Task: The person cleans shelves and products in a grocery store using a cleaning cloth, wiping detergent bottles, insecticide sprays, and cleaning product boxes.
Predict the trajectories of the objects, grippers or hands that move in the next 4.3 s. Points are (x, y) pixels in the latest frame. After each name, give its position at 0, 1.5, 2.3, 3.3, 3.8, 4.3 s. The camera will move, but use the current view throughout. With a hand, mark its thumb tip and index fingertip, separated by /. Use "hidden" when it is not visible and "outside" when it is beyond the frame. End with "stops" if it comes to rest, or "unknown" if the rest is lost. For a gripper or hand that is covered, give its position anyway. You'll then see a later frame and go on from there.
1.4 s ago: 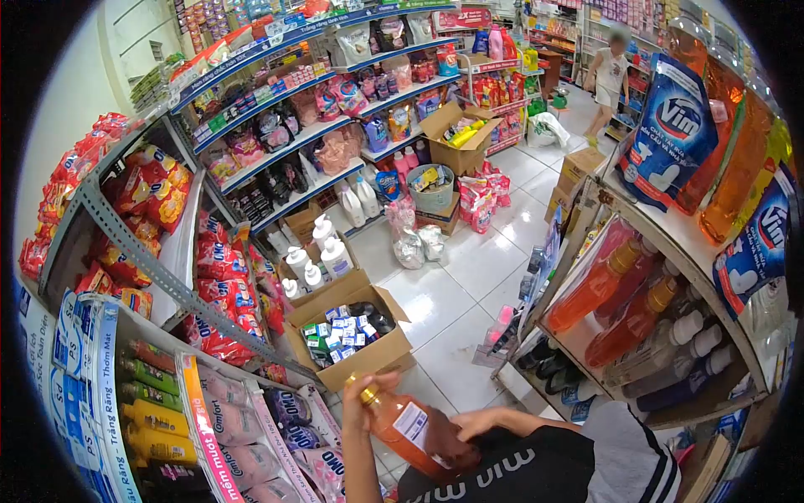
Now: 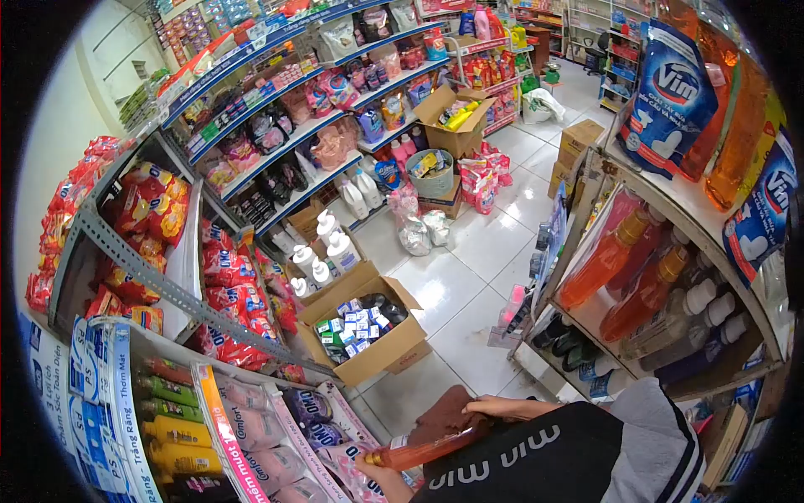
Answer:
orange detergent bottle with yellow cap: (425, 448) (636, 289) (648, 268) hidden hidden hidden
brown cleaning cloth: (447, 415) (563, 397) (565, 403) (473, 377) (392, 344) (452, 285)
left hand: (357, 454)/(366, 455) (645, 292)/(647, 287) (656, 263)/(659, 246) (443, 349)/(443, 348) (340, 284)/(342, 285) (377, 227)/(379, 228)
right hand: (463, 410)/(464, 416) (560, 409)/(561, 395) (565, 414)/(563, 402) (477, 377)/(474, 380) (400, 354)/(403, 352) (452, 277)/(458, 280)

